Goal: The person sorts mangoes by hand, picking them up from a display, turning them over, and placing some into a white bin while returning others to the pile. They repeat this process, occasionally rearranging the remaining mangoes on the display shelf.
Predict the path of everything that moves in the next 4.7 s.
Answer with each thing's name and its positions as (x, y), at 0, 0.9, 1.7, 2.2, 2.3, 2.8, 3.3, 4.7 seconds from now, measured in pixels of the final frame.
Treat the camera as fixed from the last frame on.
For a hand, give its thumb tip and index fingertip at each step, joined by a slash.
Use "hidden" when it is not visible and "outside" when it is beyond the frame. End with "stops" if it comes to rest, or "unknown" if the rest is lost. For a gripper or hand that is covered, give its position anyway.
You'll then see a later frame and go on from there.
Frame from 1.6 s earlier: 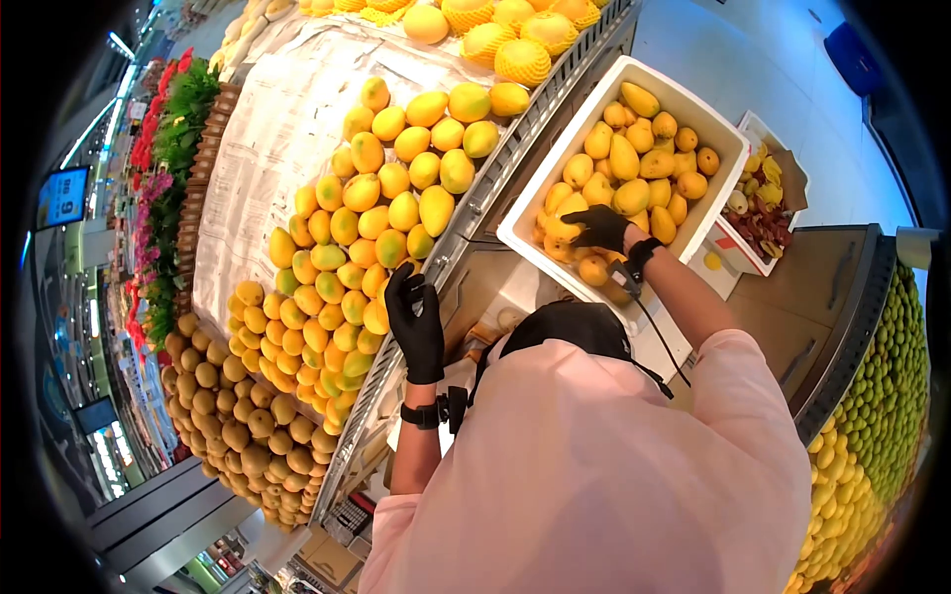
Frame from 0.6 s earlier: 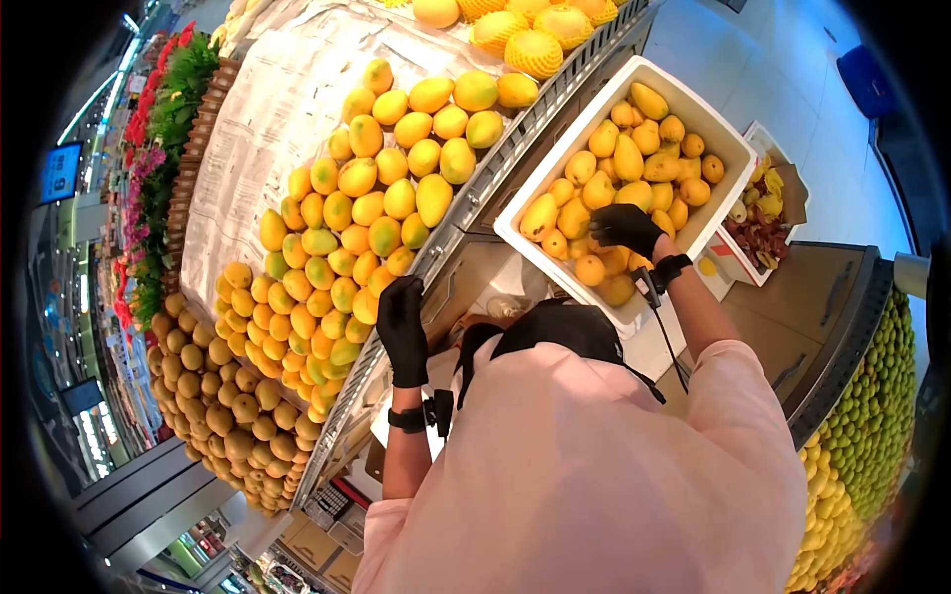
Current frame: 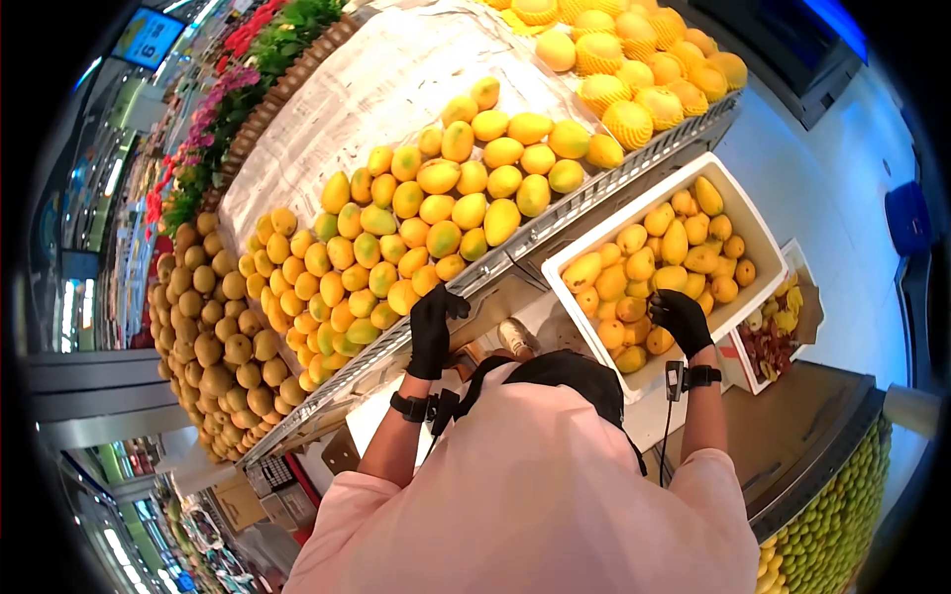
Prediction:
yellow-orange mango with green patch: (484, 92) (484, 92) (484, 92) (484, 92) (484, 92) (484, 92) (484, 92) (490, 68)
left hand: (438, 290)/(457, 307) (319, 326)/(336, 323) (281, 351)/(297, 347) (286, 336)/(302, 331) (288, 331)/(302, 327) (290, 310)/(306, 306) (294, 312)/(307, 310) (299, 315)/(308, 316)
right hand: (670, 294)/(661, 293) (607, 311)/(603, 294) (526, 278)/(521, 268) (509, 206)/(513, 197) (506, 181)/(510, 173) (494, 77)/(495, 79) (476, 83)/(487, 79) (496, 82)/(479, 61)

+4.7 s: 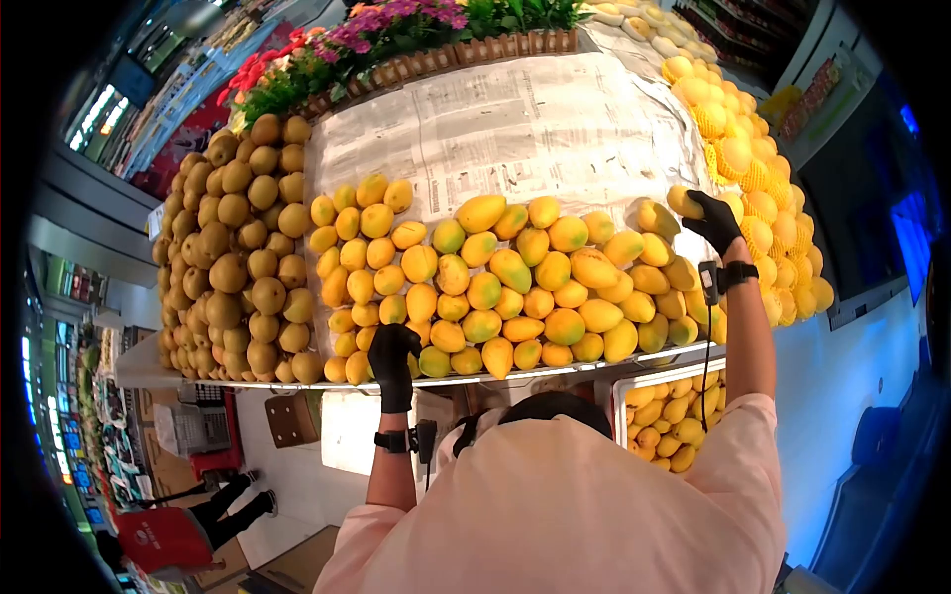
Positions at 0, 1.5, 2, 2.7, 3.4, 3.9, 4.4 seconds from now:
yellow-orange mango with green patch: (685, 202) (426, 378) (403, 361) (432, 356) (594, 389) (707, 485) (689, 469)
left hand: (397, 330)/(406, 336) (429, 407)/(404, 357) (384, 367)/(415, 362) (410, 365)/(432, 360) (533, 384)/(550, 383) (561, 383)/(559, 392) (590, 415)/(596, 416)
right hand: (687, 222)/(686, 194) (430, 402)/(428, 352) (420, 385)/(419, 350) (434, 382)/(448, 350) (587, 413)/(592, 391) (714, 498)/(711, 485) (698, 470)/(698, 464)

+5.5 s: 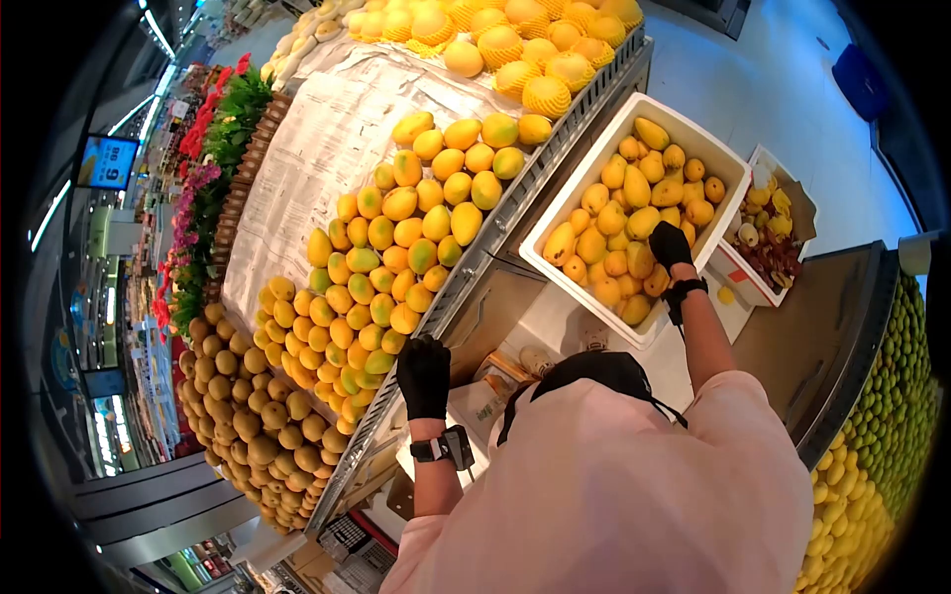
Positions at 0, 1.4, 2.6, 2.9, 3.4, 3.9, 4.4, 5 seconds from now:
large yellow mango: (412, 128) (412, 128) (413, 134) (401, 123) (333, 193) (315, 299) (323, 367) (319, 375)
left hand: (416, 344)/(423, 354) (338, 378)/(341, 375) (323, 371)/(321, 361) (330, 372)/(325, 362) (307, 357)/(305, 346) (315, 374)/(319, 363) (335, 383)/(332, 357) (342, 389)/(322, 371)
right hand: (652, 235)/(656, 234) (502, 205)/(508, 202) (423, 144)/(409, 129) (406, 139)/(396, 121) (317, 180)/(318, 193) (309, 308)/(310, 292) (331, 385)/(294, 366) (328, 403)/(311, 360)

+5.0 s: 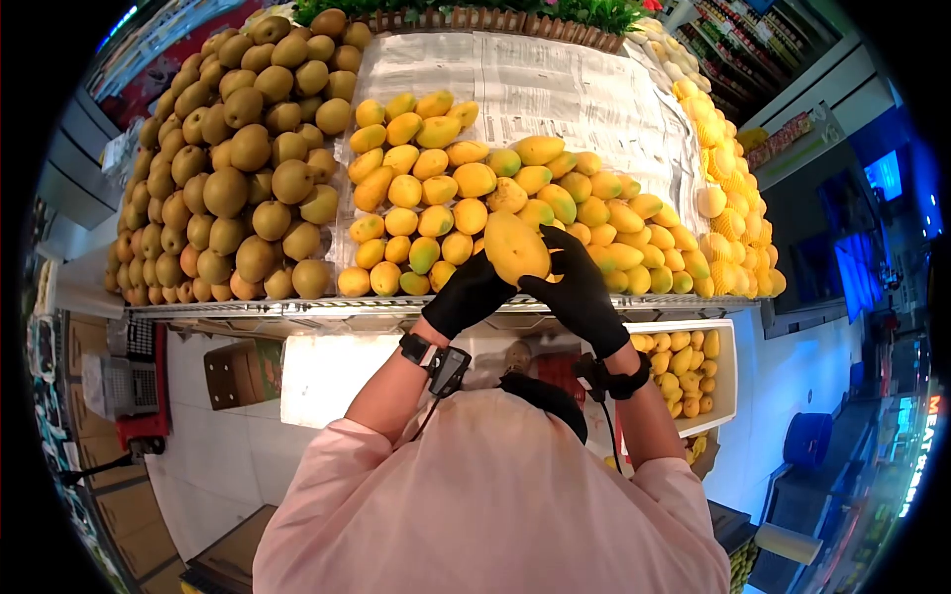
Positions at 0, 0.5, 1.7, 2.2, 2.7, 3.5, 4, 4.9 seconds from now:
large yellow mango: (516, 248) (507, 263) (635, 267) (669, 322) (686, 388) (676, 401) (644, 381) (636, 379)
left hand: (523, 287)/(525, 251) (509, 283)/(513, 254) (511, 273)/(526, 252) (536, 276)/(551, 271) (564, 251)/(578, 265) (608, 266)/(618, 280) (590, 262)/(602, 273) (574, 252)/(577, 263)
right hand: (519, 288)/(545, 235) (506, 298)/(529, 244) (597, 285)/(610, 268) (641, 341)/(654, 324) (664, 396)/(675, 390) (674, 403)/(673, 398) (647, 376)/(640, 379) (653, 378)/(649, 383)

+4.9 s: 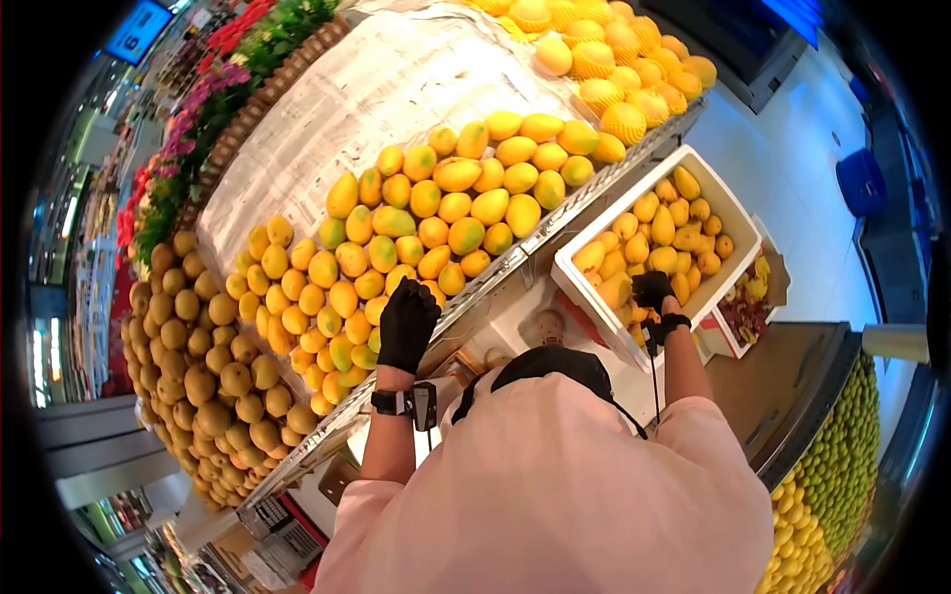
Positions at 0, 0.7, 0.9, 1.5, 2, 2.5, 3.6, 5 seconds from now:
yellow-orange mango with dark spot: (502, 125) (502, 125) (502, 125) (502, 125) (502, 125) (503, 123) (510, 109) (394, 254)
left hand: (404, 281)/(411, 289) (355, 310)/(364, 320) (324, 335)/(333, 352) (319, 335)/(328, 359) (337, 276)/(344, 298) (320, 268)/(333, 275) (315, 278)/(324, 284) (354, 324)/(361, 312)
right hand: (634, 275)/(633, 283) (620, 289)/(619, 283) (604, 279)/(603, 271) (594, 257)/(594, 251) (598, 182)/(604, 165) (511, 134)/(506, 103) (513, 123)/(503, 94) (392, 291)/(378, 234)

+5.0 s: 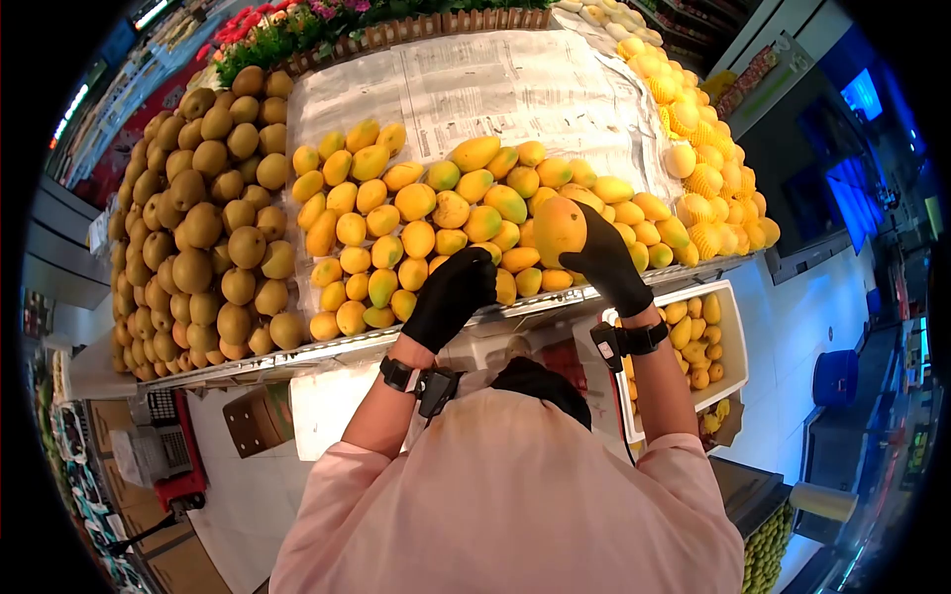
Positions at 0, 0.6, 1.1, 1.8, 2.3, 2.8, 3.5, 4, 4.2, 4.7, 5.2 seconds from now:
yellow-orange mango with dark spot: (559, 230) (484, 291) (480, 268) (528, 252) (560, 269) (527, 287) (584, 312) (659, 339) (675, 360) (679, 382) (710, 362)
left hand: (473, 266)/(485, 258) (498, 315)/(506, 294) (461, 284)/(471, 258) (450, 265)/(460, 253) (494, 296)/(497, 274) (523, 305)/(518, 274) (571, 304)/(583, 321) (611, 308)/(617, 313) (597, 297)/(606, 297) (588, 284)/(595, 286) (583, 288)/(588, 283)
right hand: (556, 258)/(564, 206) (491, 317)/(485, 256) (491, 297)/(502, 256) (515, 293)/(516, 264) (545, 295)/(572, 244) (521, 311)/(549, 260) (583, 340)/(599, 299) (661, 351)/(664, 328) (679, 366)/(675, 356) (665, 381)/(680, 375) (719, 358)/(716, 359)

